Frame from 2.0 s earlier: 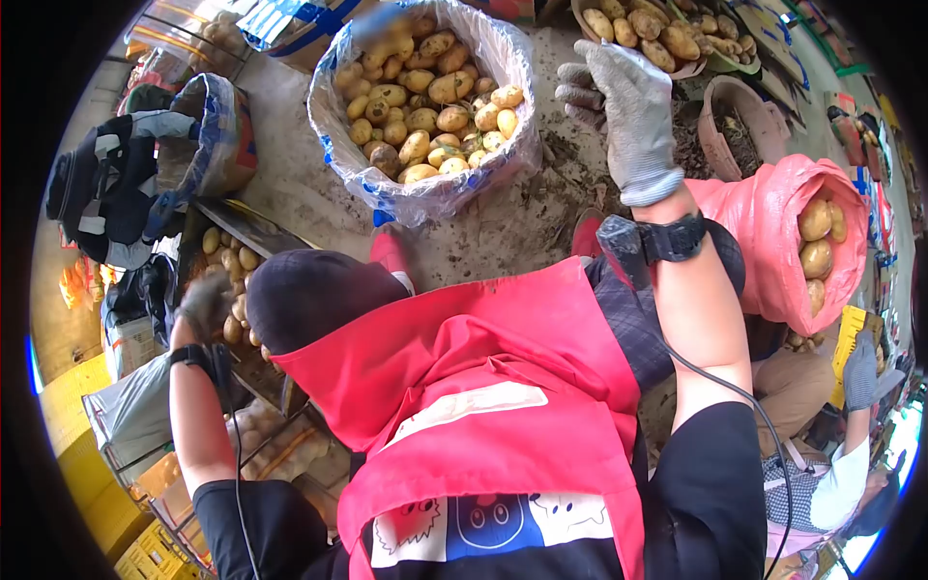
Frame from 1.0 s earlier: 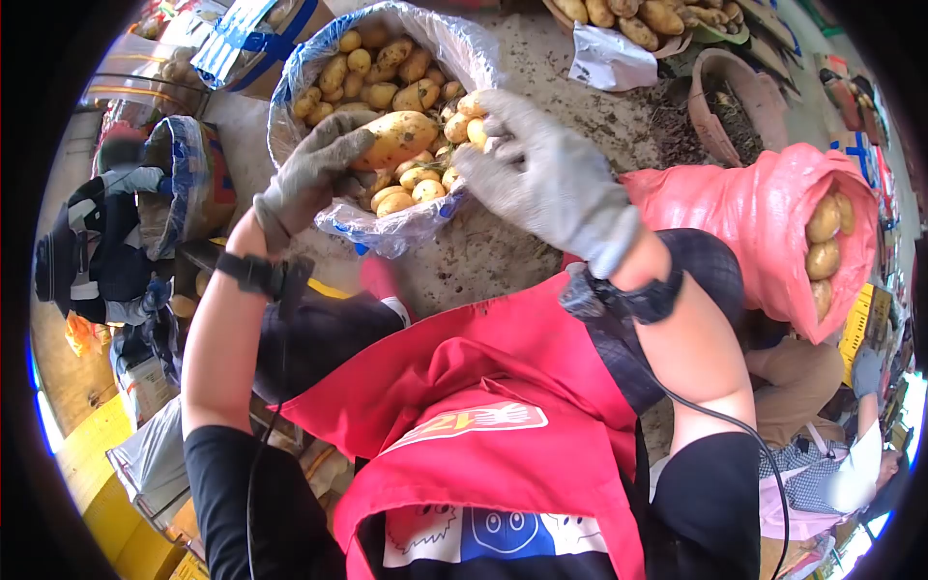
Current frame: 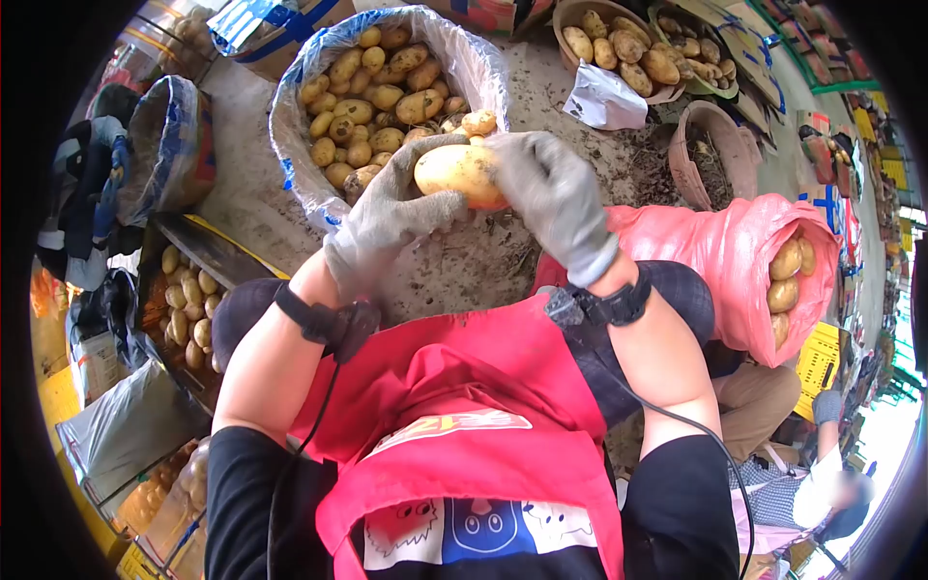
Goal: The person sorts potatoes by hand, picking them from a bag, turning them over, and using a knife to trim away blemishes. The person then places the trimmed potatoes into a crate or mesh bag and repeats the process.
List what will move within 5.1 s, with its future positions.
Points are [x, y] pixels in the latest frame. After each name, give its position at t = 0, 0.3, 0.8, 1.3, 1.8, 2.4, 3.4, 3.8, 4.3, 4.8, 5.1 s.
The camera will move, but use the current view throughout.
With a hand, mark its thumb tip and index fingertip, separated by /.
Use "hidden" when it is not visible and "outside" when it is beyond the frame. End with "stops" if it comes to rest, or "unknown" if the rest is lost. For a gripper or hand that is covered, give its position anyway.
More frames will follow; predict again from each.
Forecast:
long yellow potato with dirt specks: [461, 174] [227, 190] hidden hidden hidden hidden hidden hidden hidden hidden hidden
oval yellow potato: [387, 205] [387, 205] [387, 205] [393, 192] [488, 176] [457, 163] hidden hidden hidden hidden hidden
oval yellow potato with a dark spot: [421, 198] [421, 198] [421, 198] [421, 198] [421, 198] [421, 198] [421, 198] [423, 201] [419, 174] [455, 192] [462, 191]
left hand: [460, 204]/[463, 141] [230, 200]/[219, 148] [241, 199]/[242, 187] [400, 202]/[405, 191] [419, 196]/[426, 174] [467, 204]/[458, 133] [256, 215]/[259, 220] [403, 204]/[435, 189] [416, 184]/[418, 158] [463, 236]/[456, 153] [472, 224]/[467, 153]
right hand: [497, 156]/[496, 146] [534, 166]/[509, 133] [522, 175]/[519, 159] [520, 169]/[529, 147] [507, 181]/[484, 158] [476, 174]/[490, 135] [505, 163]/[505, 146] [514, 134]/[517, 122] [519, 162]/[526, 142] [503, 178]/[492, 161] [468, 189]/[477, 153]

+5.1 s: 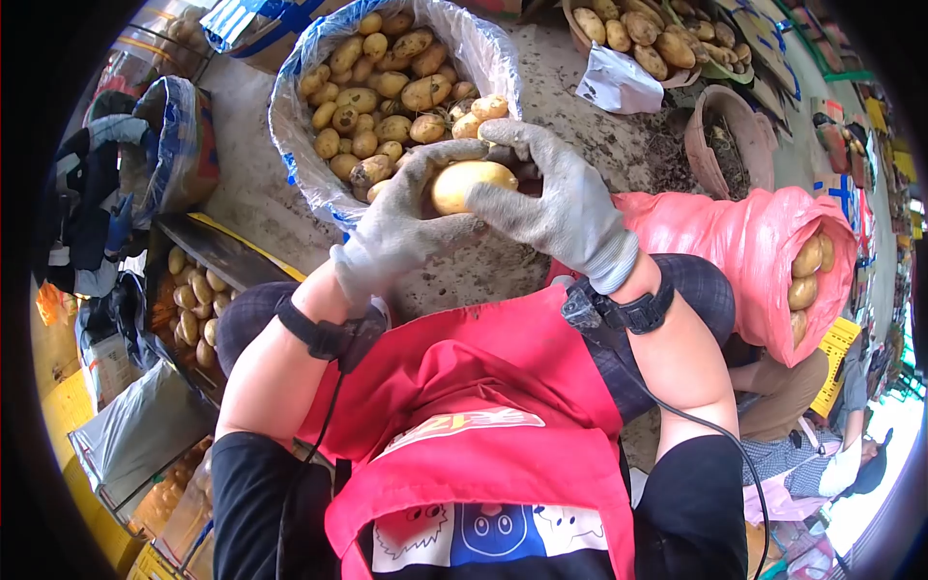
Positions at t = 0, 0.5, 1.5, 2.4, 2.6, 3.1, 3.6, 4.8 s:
oval yellow potato with a dark spot: [473, 187] [167, 234] hidden hidden hidden hidden hidden hidden
smooth yellow potato: [420, 184] [420, 184] [418, 181] [458, 169] [447, 157] [451, 227] [372, 204] [187, 572]
left hand: [485, 225]/[477, 145] [151, 239]/[172, 216] [420, 181]/[418, 161] [462, 205]/[450, 125] [468, 196]/[459, 126] [477, 265]/[501, 188] [389, 205]/[398, 149] [170, 523]/[154, 488]
right hand: [480, 186]/[488, 144] [553, 135]/[538, 106] [541, 118]/[548, 112] [477, 183]/[482, 149] [480, 171]/[481, 141] [539, 148]/[540, 123] [480, 112]/[482, 96] [467, 329]/[462, 300]

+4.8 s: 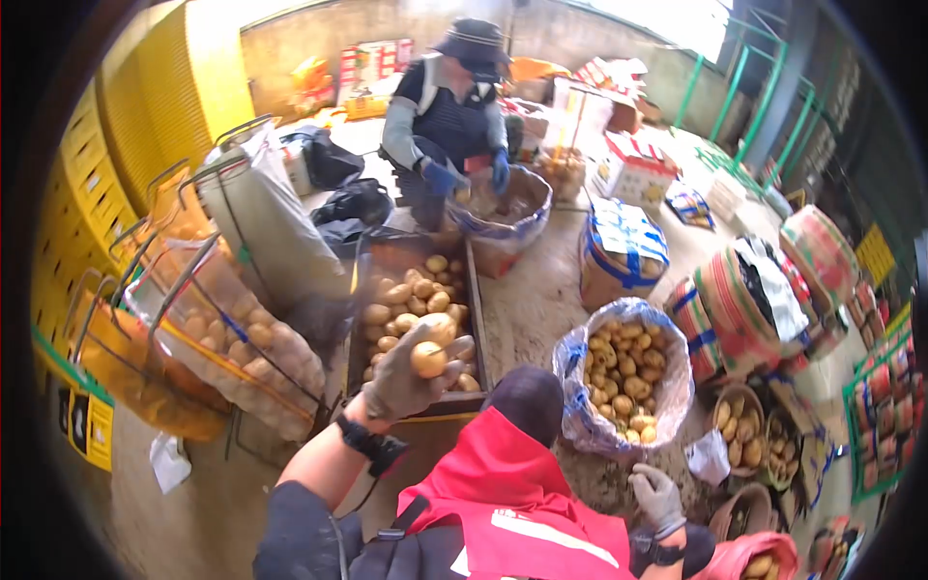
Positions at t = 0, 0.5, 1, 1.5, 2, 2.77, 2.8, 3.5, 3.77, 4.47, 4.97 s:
left hand: [429, 335]/[450, 318] [279, 151]/[311, 139] [628, 460]/[642, 470] [646, 459]/[657, 471] [636, 478]/[648, 489] [634, 484]/[645, 494] [634, 484]/[645, 494] [640, 480]/[651, 489] [639, 472]/[650, 481] [662, 357]/[678, 356] [653, 330]/[664, 337]
right hand: [638, 478]/[637, 469] [651, 467]/[650, 458] [670, 510]/[675, 491] outside/[715, 573] outside outside outside outside outside [731, 496]/[729, 495] [676, 450]/[695, 447]

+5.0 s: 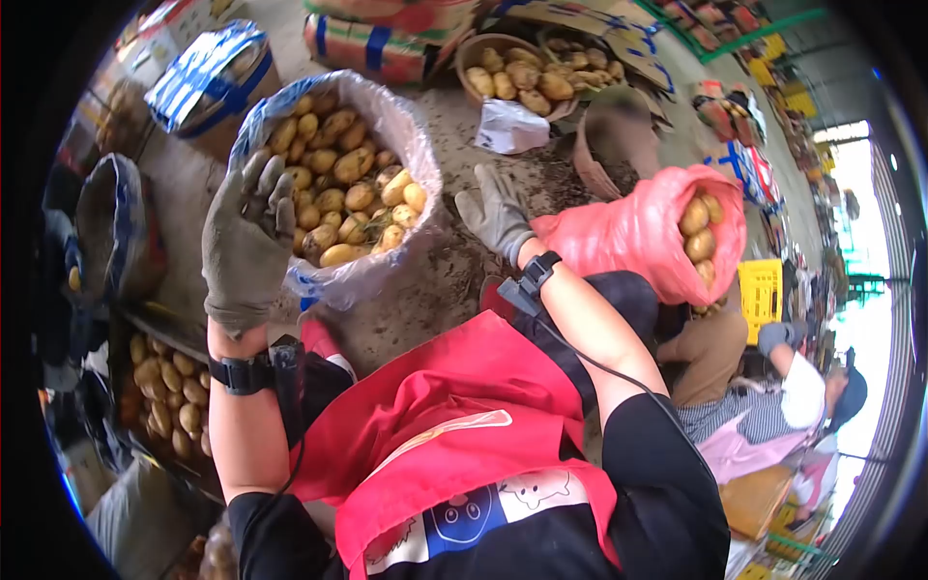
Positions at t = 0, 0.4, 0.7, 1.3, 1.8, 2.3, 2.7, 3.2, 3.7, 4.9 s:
plump golden potato: [415, 196] [415, 196] [415, 196] [415, 196] [415, 196] [415, 196] [415, 196] [415, 196] [418, 200] [440, 195]
left hand: [229, 184]/[259, 159] [227, 177]/[258, 153] [236, 168]/[272, 143] [246, 154]/[277, 131] [250, 155]/[275, 147] [204, 186]/[232, 167] [177, 198]/[202, 177] [186, 202]/[210, 182] [201, 171]/[227, 148] [413, 235]/[414, 208]
right hand: [458, 198]/[478, 168] [403, 148]/[427, 131] [425, 148]/[430, 164] [359, 213]/[374, 165] [395, 276]/[407, 227] [338, 284]/[343, 233] [332, 318]/[319, 270] [430, 290]/[435, 280] [402, 201]/[407, 188] [474, 183]/[435, 187]

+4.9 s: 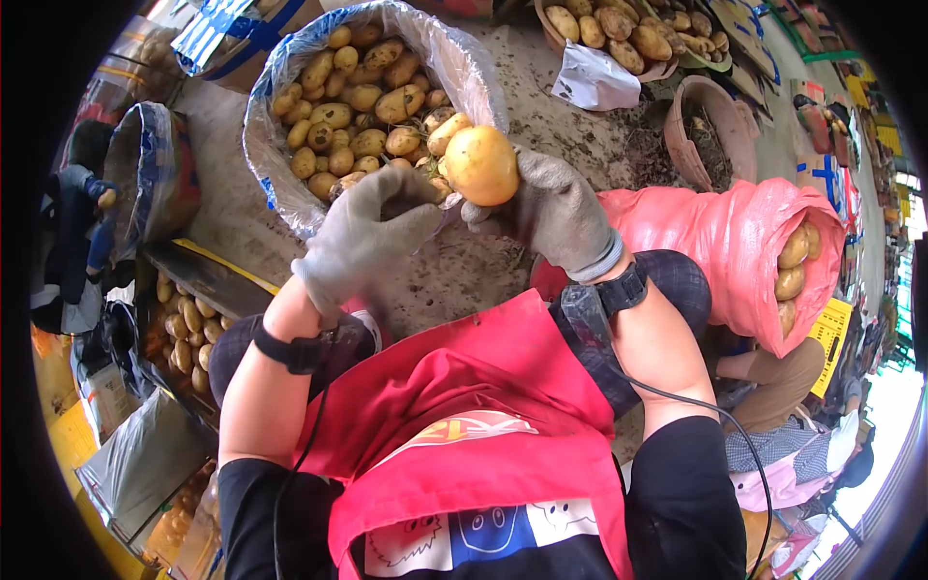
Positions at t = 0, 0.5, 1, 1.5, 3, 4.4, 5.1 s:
plump golden potato: [481, 165] [475, 151] [231, 186] [164, 215] [445, 249] [190, 385] hidden
oblong blemished yellow potato: [448, 133] [448, 133] [448, 133] hidden [442, 192] [176, 335] hidden
left hand: [432, 224]/[440, 184] [407, 223]/[406, 189] [196, 163]/[242, 123] [189, 198]/[150, 169] [471, 220]/[458, 165] [171, 373]/[187, 348] [381, 222]/[381, 189]
right hand: [524, 163]/[472, 157] [511, 156]/[474, 139] [373, 92]/[375, 63] [451, 147]/[452, 124] [512, 178]/[510, 153] [498, 173]/[490, 163] [503, 143]/[503, 125]

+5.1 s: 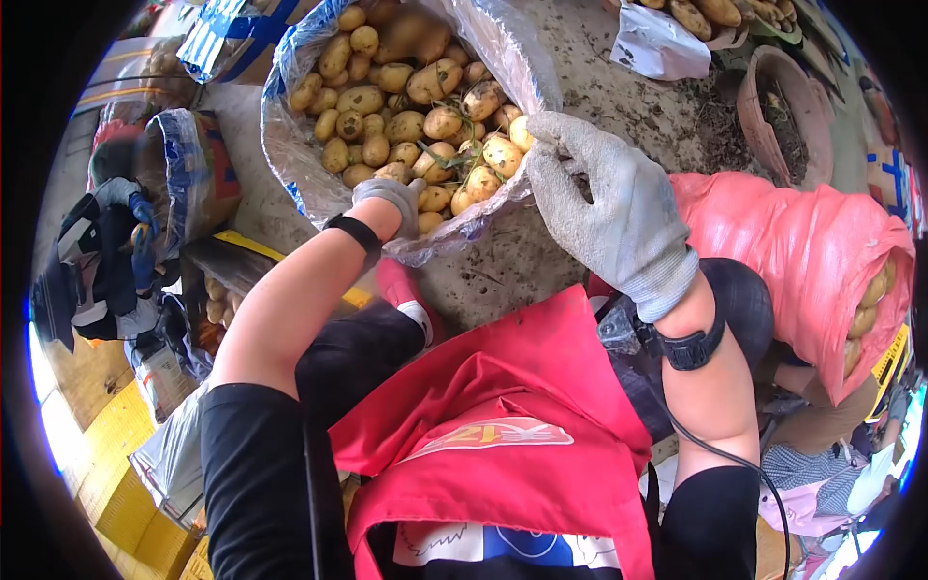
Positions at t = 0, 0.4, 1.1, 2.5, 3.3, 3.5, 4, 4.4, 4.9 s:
small round yellow potato: [432, 199] [432, 199] [436, 198] [288, 536] hidden hidden hidden hidden hidden
left hand: [421, 221]/[419, 181] [408, 230]/[409, 199] [452, 222]/[429, 216] [248, 550]/[239, 499] [254, 533]/[251, 526] [264, 544]/[269, 541] [297, 568]/[280, 522] [206, 514]/[199, 498] [134, 277]/[131, 242]
right hand: [540, 161]/[541, 131] [554, 189]/[555, 152] [546, 178]/[548, 143] [520, 238]/[512, 231] [486, 305]/[468, 280] [503, 274]/[480, 243] [518, 260]/[502, 208] [571, 215]/[565, 162] [356, 116]/[386, 89]

